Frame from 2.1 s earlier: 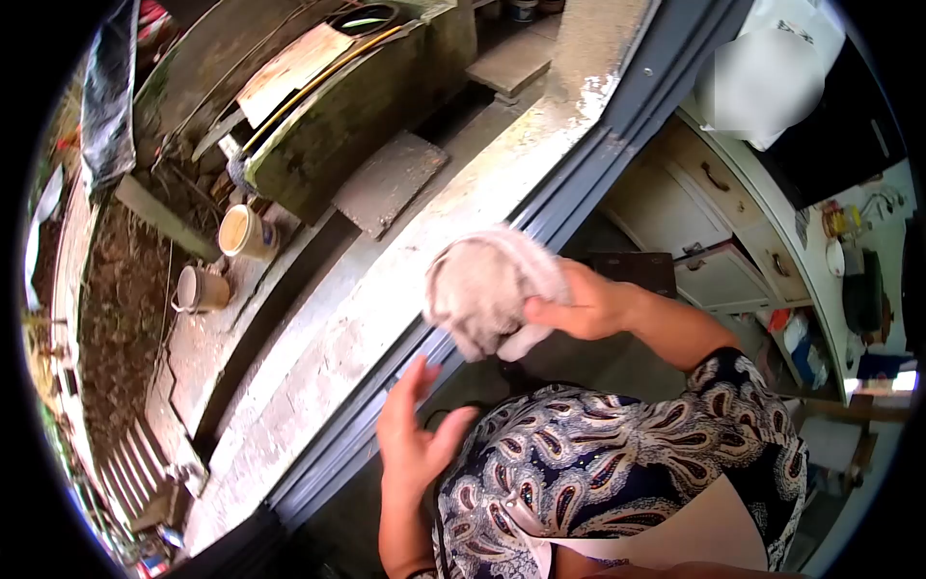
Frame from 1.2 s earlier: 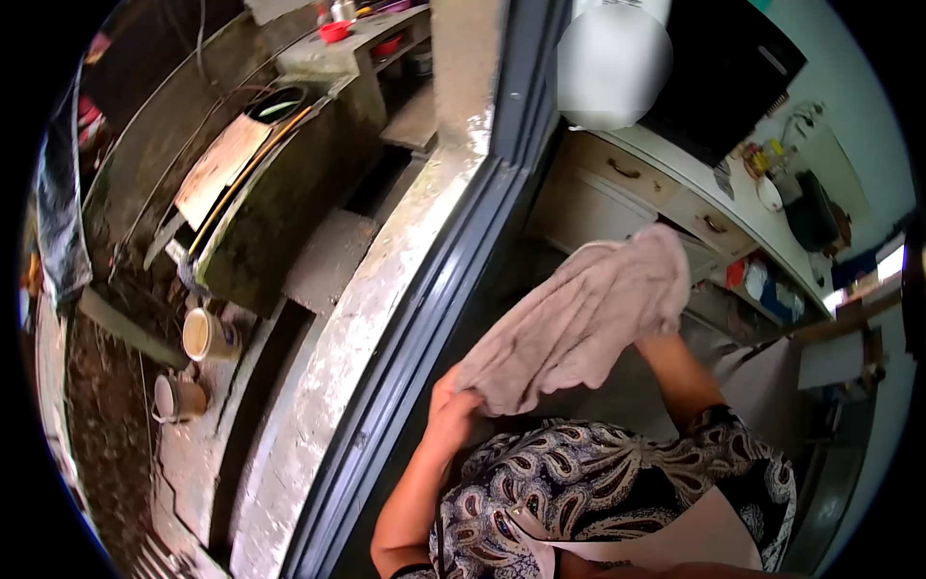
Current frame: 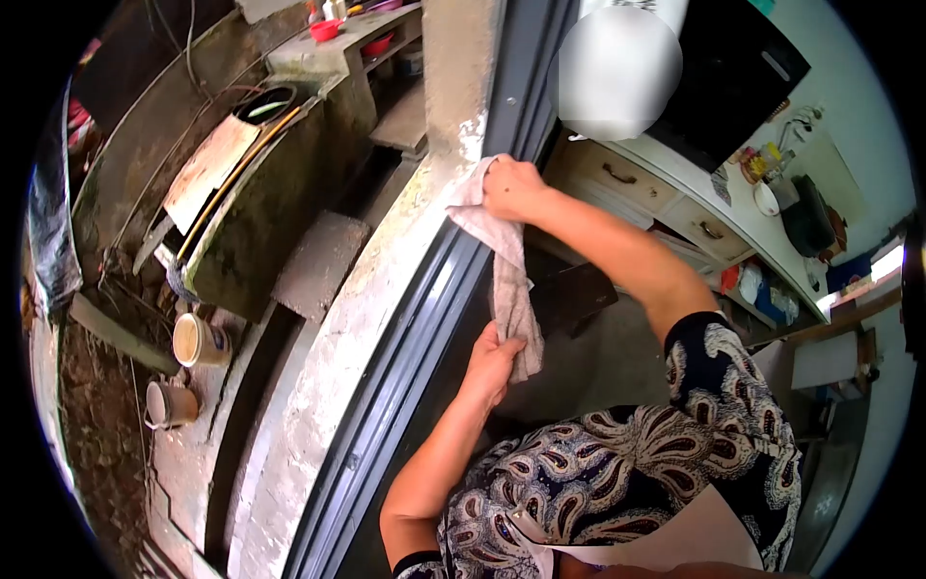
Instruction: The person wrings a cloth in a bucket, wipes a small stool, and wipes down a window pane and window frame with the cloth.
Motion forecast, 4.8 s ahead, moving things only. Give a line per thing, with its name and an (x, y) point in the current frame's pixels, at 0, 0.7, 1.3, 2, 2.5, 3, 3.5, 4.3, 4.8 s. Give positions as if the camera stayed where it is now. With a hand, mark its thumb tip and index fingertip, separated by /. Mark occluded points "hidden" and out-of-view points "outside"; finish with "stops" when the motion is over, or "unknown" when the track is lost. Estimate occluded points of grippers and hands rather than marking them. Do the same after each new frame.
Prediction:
pale pink cloth: (506, 261) (446, 412) (383, 479) (354, 474) (359, 556) (368, 569) outside (338, 546) (340, 526)
left hand: (523, 337)/(524, 318) (477, 457)/(476, 434) (426, 536)/(419, 514) (409, 547)/(399, 527) (396, 569)/(378, 550) (403, 575)/(383, 560) outside outside/(363, 573) outside/(379, 560)
right hand: (490, 197)/(493, 190) (392, 404)/(395, 395) (361, 445)/(359, 434) (336, 525)/(326, 513) (327, 556)/(324, 554) (319, 577)/outside outside (322, 514)/(315, 509) (289, 477)/(278, 473)

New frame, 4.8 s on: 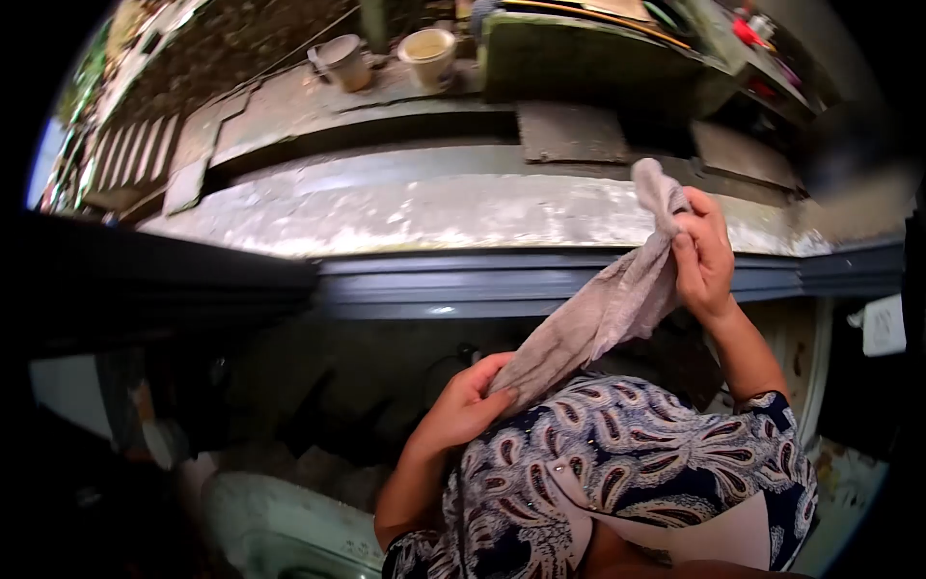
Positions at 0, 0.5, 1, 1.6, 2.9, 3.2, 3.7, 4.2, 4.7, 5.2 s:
pale pink cloth: (608, 304) (404, 334) (402, 335) (406, 339) (623, 325) (683, 317) (684, 318) (637, 320) (410, 327) (467, 336)
left hand: (514, 394)/(524, 359) (393, 419)/(386, 385) (393, 413)/(388, 377) (405, 423)/(397, 385) (548, 366)/(566, 345) (575, 363)/(591, 342) (585, 366)/(594, 352) (549, 376)/(556, 362) (415, 384)/(422, 370) (405, 404)/(412, 386)
right hand: (671, 233)/(666, 219) (339, 293)/(327, 283) (358, 291)/(346, 278) (350, 303)/(344, 296) (675, 295)/(674, 279) (765, 295)/(768, 295) (745, 299)/(753, 285) (690, 313)/(699, 302) (396, 316)/(397, 304) (507, 296)/(503, 282)

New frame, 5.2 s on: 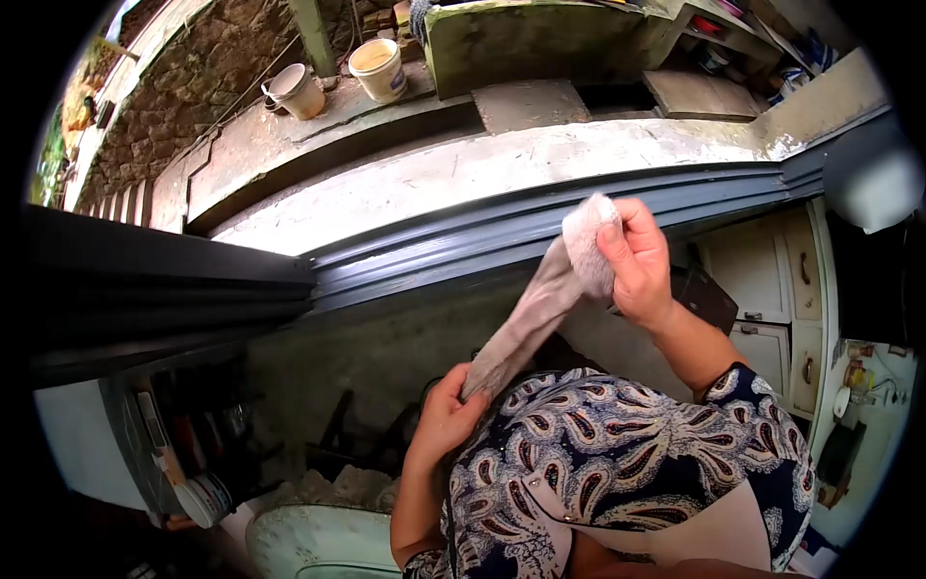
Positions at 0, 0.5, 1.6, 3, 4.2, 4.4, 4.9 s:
pale pink cloth: (547, 297) (368, 368) (438, 396) (674, 346) (755, 239) (725, 226) (746, 231)
left hand: (486, 395)/(487, 374) (425, 418)/(418, 397) (393, 484)/(389, 469) (632, 378)/(645, 364) (709, 297)/(709, 282) (703, 306)/(701, 293) (711, 285)/(714, 272)
right hand: (593, 235)/(584, 225) (340, 319)/(326, 318) (534, 339)/(531, 328) (733, 310)/(732, 317) (770, 211)/(770, 200) (721, 229)/(722, 210) (763, 214)/(764, 201)

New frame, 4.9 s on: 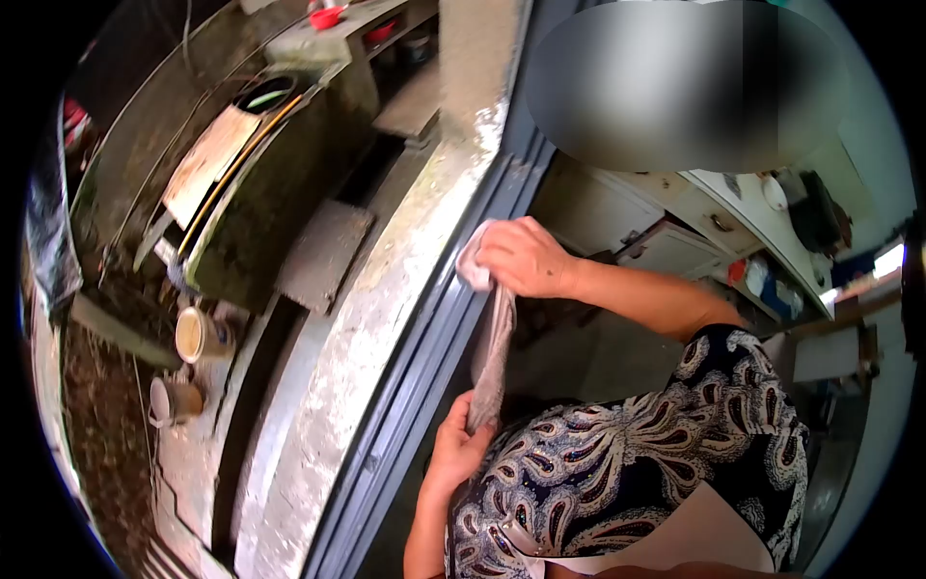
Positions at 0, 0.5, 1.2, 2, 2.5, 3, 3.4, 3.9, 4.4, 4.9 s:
pale pink cloth: (493, 326) (567, 290) (542, 273) (541, 271) (532, 265) (545, 269) (537, 256) (532, 267) (519, 301) (535, 260)
left hand: (498, 425)/(495, 401) (539, 380)/(543, 357) (547, 333)/(547, 309) (549, 374)/(553, 344) (535, 338)/(535, 311) (548, 341)/(548, 312) (549, 354)/(549, 328) (548, 351)/(549, 325) (556, 360)/(558, 332) (542, 348)/(540, 319)
right hand: (501, 271)/(488, 260) (558, 201)/(555, 178) (544, 184)/(541, 172) (569, 175)/(563, 180) (514, 199)/(508, 187) (509, 194)/(499, 188) (546, 214)/(536, 185) (515, 189)/(516, 178) (467, 240)/(467, 243) (509, 177)/(504, 165)

